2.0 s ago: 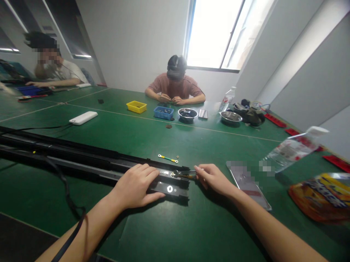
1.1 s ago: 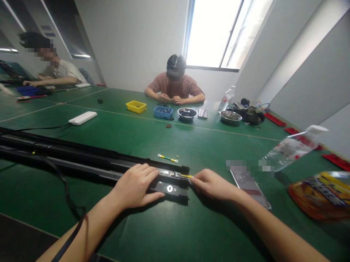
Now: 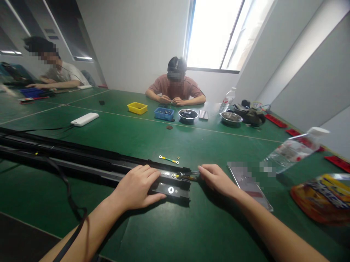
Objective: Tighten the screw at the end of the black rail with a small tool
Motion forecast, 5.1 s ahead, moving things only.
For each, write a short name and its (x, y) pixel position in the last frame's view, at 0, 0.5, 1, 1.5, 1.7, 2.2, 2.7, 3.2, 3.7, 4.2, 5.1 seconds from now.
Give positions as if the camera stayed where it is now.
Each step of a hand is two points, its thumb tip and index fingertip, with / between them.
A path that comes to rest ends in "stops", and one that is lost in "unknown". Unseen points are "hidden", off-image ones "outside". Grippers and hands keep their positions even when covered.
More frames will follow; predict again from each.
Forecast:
small metal wrench: (190, 173) (188, 175) (187, 180) (187, 180) (188, 180) (190, 173) (189, 174) (189, 175) (187, 181) (188, 181) (189, 173)
right hand: (196, 168)/(204, 180) (193, 168)/(200, 182) (189, 178)/(204, 192) (191, 179)/(205, 192) (191, 179)/(205, 192) (197, 169)/(207, 182) (195, 170)/(204, 183) (193, 170)/(202, 183) (190, 181)/(202, 196) (191, 181)/(205, 196) (195, 165)/(202, 180)

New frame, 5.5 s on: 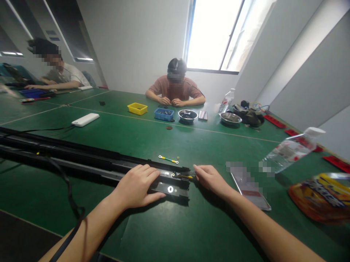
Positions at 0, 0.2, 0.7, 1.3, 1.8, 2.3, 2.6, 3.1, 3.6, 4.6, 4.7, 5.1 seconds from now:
small metal wrench: (188, 173) (187, 175) (187, 180) (187, 180) (188, 175) (188, 173) (187, 177) (187, 180) (188, 176) (187, 177) (187, 179) (187, 180)
right hand: (193, 165)/(199, 180) (191, 170)/(200, 184) (189, 177)/(202, 194) (190, 178)/(203, 194) (193, 171)/(204, 184) (193, 167)/(198, 182) (191, 172)/(198, 187) (190, 178)/(203, 190) (194, 172)/(205, 184) (191, 173)/(200, 187) (190, 178)/(200, 191) (191, 180)/(203, 193)

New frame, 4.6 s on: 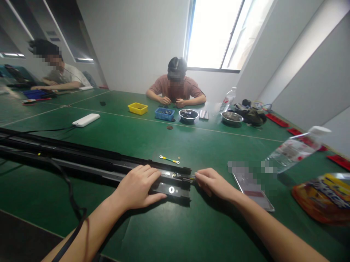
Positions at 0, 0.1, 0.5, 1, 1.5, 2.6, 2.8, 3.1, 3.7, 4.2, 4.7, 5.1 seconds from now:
right hand: (193, 174)/(202, 188) (191, 178)/(202, 192) (192, 181)/(205, 194) (196, 173)/(205, 185) (196, 168)/(199, 182) (193, 179)/(203, 197) (195, 178)/(203, 194) (199, 168)/(203, 183) (195, 165)/(200, 178) (195, 167)/(199, 181) (195, 166)/(200, 179) (192, 175)/(201, 188)

